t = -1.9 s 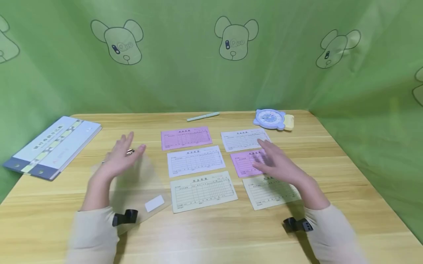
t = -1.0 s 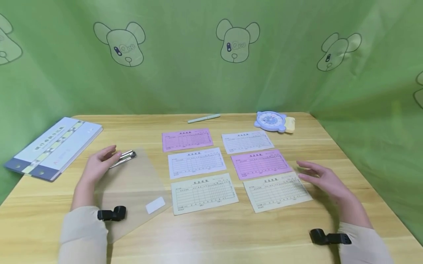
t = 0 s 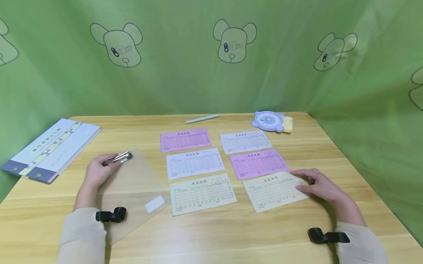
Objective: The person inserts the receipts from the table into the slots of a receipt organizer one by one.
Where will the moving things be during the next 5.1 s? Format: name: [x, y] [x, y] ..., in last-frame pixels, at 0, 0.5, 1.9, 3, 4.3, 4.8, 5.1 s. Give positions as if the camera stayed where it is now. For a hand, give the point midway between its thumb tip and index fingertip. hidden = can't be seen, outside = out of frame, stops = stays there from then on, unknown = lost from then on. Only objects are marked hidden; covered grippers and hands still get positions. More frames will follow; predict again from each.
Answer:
pale yellow receipt: [276, 191] [279, 190] [204, 155] [138, 179] [125, 177] stops
right hand: [303, 179] [305, 177] [241, 147] [176, 166] [159, 167] stops

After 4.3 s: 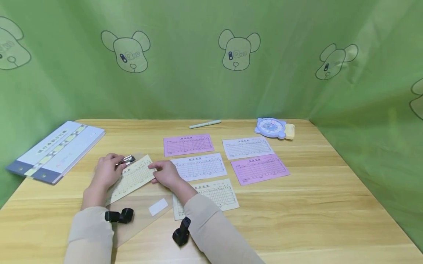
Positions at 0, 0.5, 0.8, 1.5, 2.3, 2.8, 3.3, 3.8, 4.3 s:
pale yellow receipt: [128, 180] [128, 178] [127, 178] [123, 174] stops
right hand: [163, 171] [162, 170] [161, 169] [158, 166] [156, 165] [158, 167] [177, 166] [219, 169] [239, 182]

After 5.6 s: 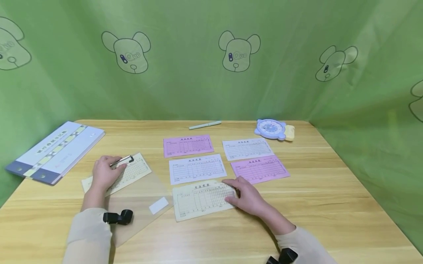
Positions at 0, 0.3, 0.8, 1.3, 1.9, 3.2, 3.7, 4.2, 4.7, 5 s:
pale yellow receipt: [206, 199] [206, 199] [214, 197] [208, 172] [171, 170] [126, 181] [125, 179] stops
right hand: [234, 189] [236, 188] [248, 181] [245, 164] [208, 161] [161, 172] stops

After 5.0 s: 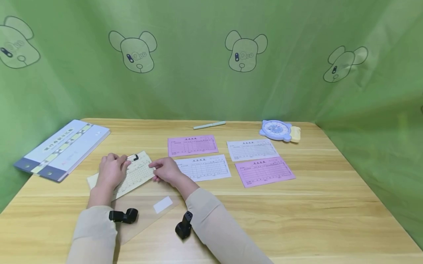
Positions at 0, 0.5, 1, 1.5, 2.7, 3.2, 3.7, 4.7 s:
right hand: [163, 170] [163, 168] [162, 165] [162, 164] [179, 168] [222, 163] [272, 156] [292, 162]

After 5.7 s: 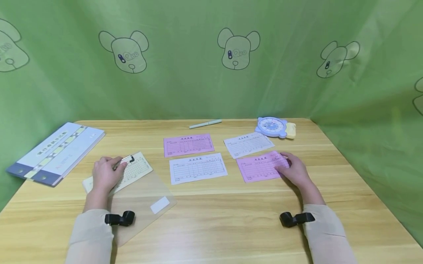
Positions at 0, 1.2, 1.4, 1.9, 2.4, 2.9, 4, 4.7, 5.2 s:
pink receipt: [263, 166] [262, 164] [249, 163] [203, 160] [164, 172] [146, 181] [126, 181] [123, 177] [121, 174]
right hand: [289, 159] [292, 160] [281, 158] [240, 152] [203, 160] [182, 166] [160, 170] [159, 168] [157, 165]

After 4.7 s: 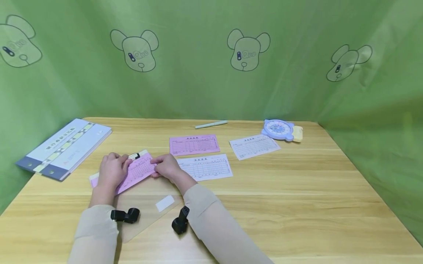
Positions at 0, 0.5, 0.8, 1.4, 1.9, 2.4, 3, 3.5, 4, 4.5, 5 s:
right hand: [165, 167] [163, 164] [162, 164] [163, 164] [178, 166] [214, 156] [235, 159] [234, 162] stops

